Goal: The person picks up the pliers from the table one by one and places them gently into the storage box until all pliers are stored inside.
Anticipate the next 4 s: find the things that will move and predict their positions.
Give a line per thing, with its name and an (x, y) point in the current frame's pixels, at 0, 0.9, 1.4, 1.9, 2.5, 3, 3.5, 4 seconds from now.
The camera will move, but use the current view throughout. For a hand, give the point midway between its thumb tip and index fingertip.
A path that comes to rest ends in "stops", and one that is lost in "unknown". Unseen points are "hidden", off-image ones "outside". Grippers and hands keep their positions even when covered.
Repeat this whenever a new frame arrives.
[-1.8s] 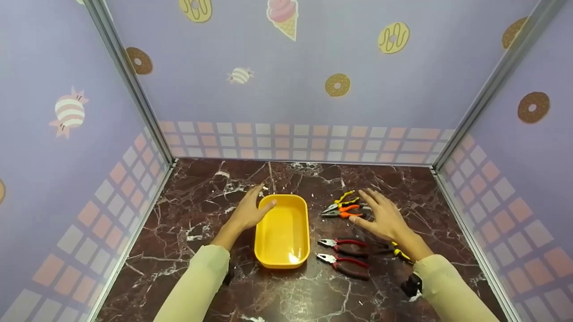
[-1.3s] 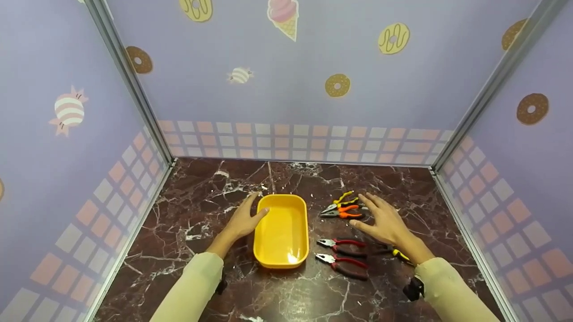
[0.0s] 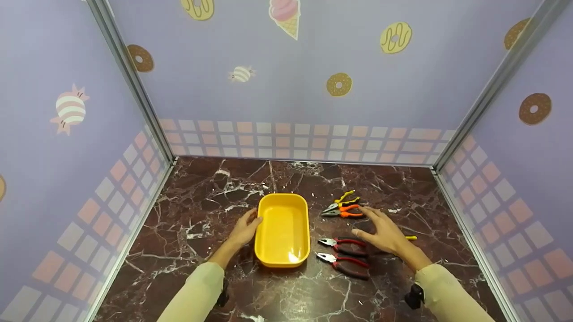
right hand: (352, 214) (346, 227) (343, 234) (342, 239) (346, 241) stops

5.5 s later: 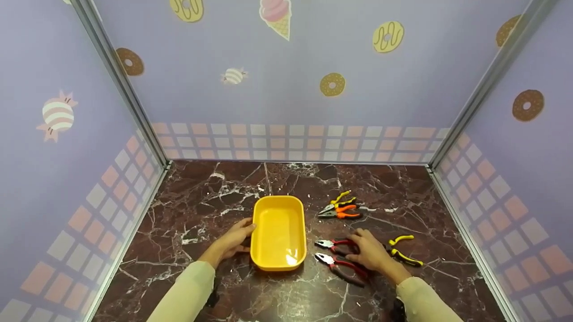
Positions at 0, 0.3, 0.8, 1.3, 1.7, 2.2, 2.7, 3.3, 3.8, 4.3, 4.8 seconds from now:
red and black combination pliers: (339, 247) (339, 246) (339, 246) (339, 246) (340, 245) (342, 243) (342, 241) (340, 239) (338, 235) (336, 230) (336, 230)
right hand: (342, 243) (342, 243) (342, 244) (342, 243) (343, 243) (344, 241) (345, 241) (343, 237) (342, 232) stops

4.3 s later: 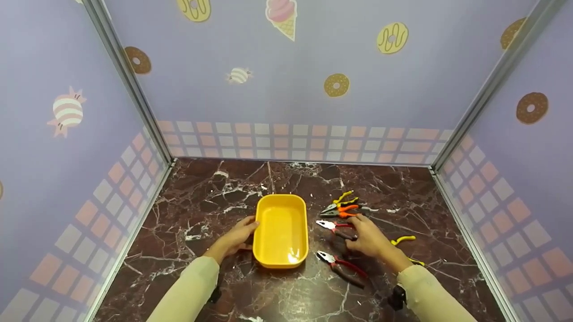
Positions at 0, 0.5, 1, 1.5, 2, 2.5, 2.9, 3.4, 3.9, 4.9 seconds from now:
red and black combination pliers: (338, 229) (338, 229) (336, 227) (338, 227) (338, 225) (336, 222) (331, 222) (329, 224) (326, 226) (326, 230)
right hand: (342, 228) (342, 227) (341, 224) (341, 224) (342, 223) (339, 221) (335, 219) (334, 222) (331, 223) (331, 227)

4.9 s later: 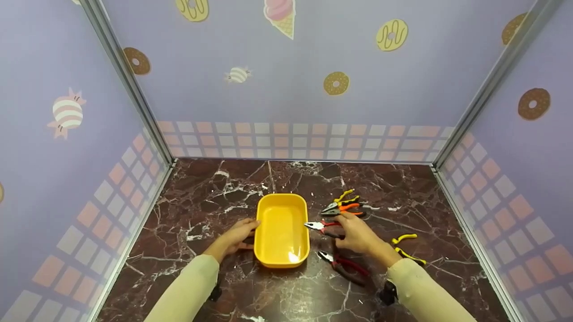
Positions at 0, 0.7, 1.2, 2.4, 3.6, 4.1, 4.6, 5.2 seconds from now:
red and black combination pliers: (327, 229) (328, 229) (324, 226) (310, 221) (296, 216) (292, 216) (288, 216) (284, 219)
right hand: (332, 226) (331, 226) (328, 224) (313, 219) (300, 217) (295, 215) (291, 217) (287, 221)

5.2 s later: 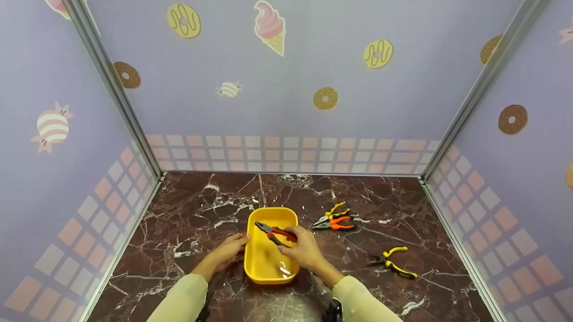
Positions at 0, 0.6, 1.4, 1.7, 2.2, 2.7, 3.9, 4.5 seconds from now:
red and black combination pliers: (275, 233) (273, 234) (271, 236) (270, 238) (271, 243) (270, 248) (269, 255) (270, 255)
right hand: (278, 236) (275, 236) (273, 237) (273, 239) (272, 243) (272, 247) (272, 257) (269, 251)

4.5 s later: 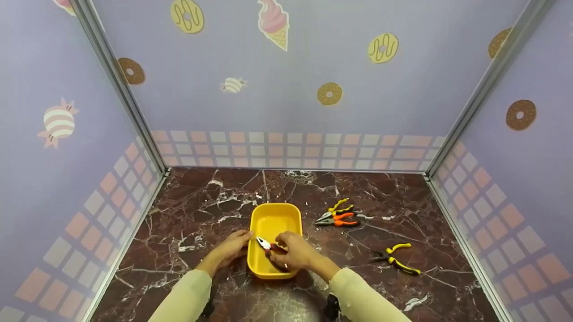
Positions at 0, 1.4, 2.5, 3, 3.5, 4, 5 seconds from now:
right hand: (272, 246) (294, 235) (310, 237) (315, 241) (321, 247) (324, 256) (329, 270)

